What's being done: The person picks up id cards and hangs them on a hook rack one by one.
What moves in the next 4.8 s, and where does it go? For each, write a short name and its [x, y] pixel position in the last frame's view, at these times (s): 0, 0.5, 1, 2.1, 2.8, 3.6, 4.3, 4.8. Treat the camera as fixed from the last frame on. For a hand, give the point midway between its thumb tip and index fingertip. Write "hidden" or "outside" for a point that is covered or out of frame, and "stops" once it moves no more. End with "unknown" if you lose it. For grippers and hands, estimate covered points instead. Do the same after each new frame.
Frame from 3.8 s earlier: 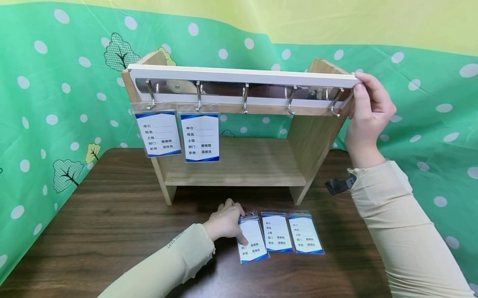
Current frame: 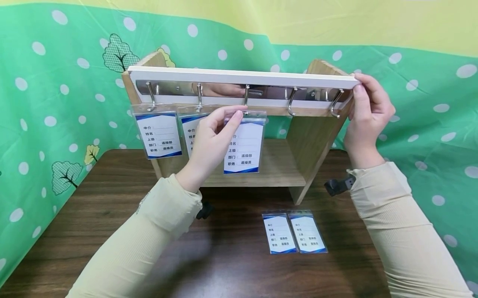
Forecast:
left hand: [250, 110] [252, 110] [251, 109] [246, 104] [238, 121] [249, 151] [255, 160] [261, 164]

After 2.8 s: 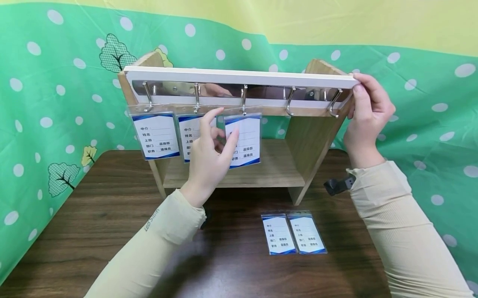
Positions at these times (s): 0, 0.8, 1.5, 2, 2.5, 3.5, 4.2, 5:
left hand: [237, 121] [247, 152] [254, 161] [259, 165] [270, 175] [283, 197] [288, 210] [286, 219]

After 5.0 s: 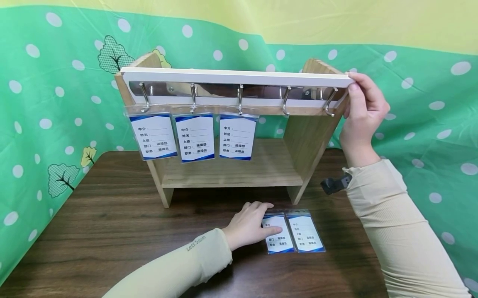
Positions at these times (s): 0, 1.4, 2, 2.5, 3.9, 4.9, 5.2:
blue and white ID card: [278, 233] [278, 233] [276, 235] [275, 238] [282, 223] [282, 166] [285, 153]
left hand: [284, 218] [279, 231] [274, 227] [272, 232] [292, 206] [290, 143] [292, 129]

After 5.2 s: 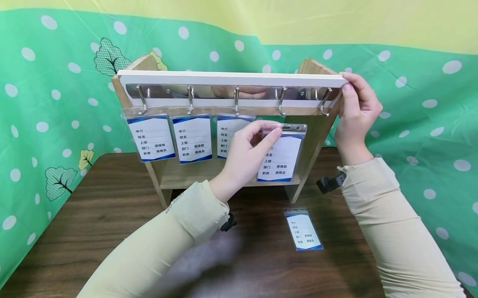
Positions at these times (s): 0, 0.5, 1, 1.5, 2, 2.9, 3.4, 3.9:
blue and white ID card: [282, 153] [282, 142] [281, 142] [281, 143] [281, 139] [277, 139] [278, 140] [273, 134]
left hand: [288, 129] [288, 113] [288, 112] [288, 111] [284, 109] [279, 114] [268, 139] [269, 164]

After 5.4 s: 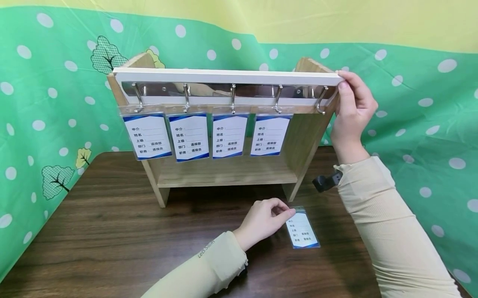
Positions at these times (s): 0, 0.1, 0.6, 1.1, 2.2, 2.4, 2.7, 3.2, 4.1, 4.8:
blue and white ID card: [301, 228] [301, 228] [301, 228] [301, 228] [301, 228] [301, 228] [302, 228] [300, 233] [289, 240] [287, 248]
left hand: [300, 214] [301, 214] [303, 213] [308, 221] [302, 227] [301, 227] [300, 226] [297, 228] [282, 229] [282, 234]

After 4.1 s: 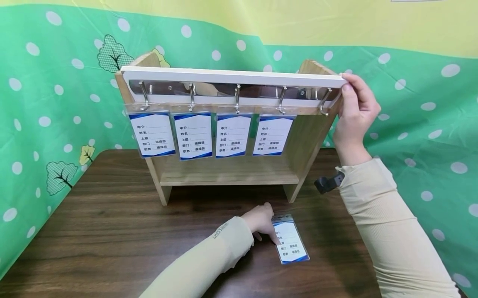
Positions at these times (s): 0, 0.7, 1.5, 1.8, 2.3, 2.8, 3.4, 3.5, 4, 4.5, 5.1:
blue and white ID card: [290, 240] [287, 247] [289, 229] [292, 227] [295, 218] [293, 210] [287, 201] [287, 199] [287, 191] [286, 182] [298, 165]
left hand: [283, 230] [283, 234] [289, 221] [293, 222] [297, 212] [297, 206] [292, 193] [291, 191] [291, 184] [293, 171] [313, 144]

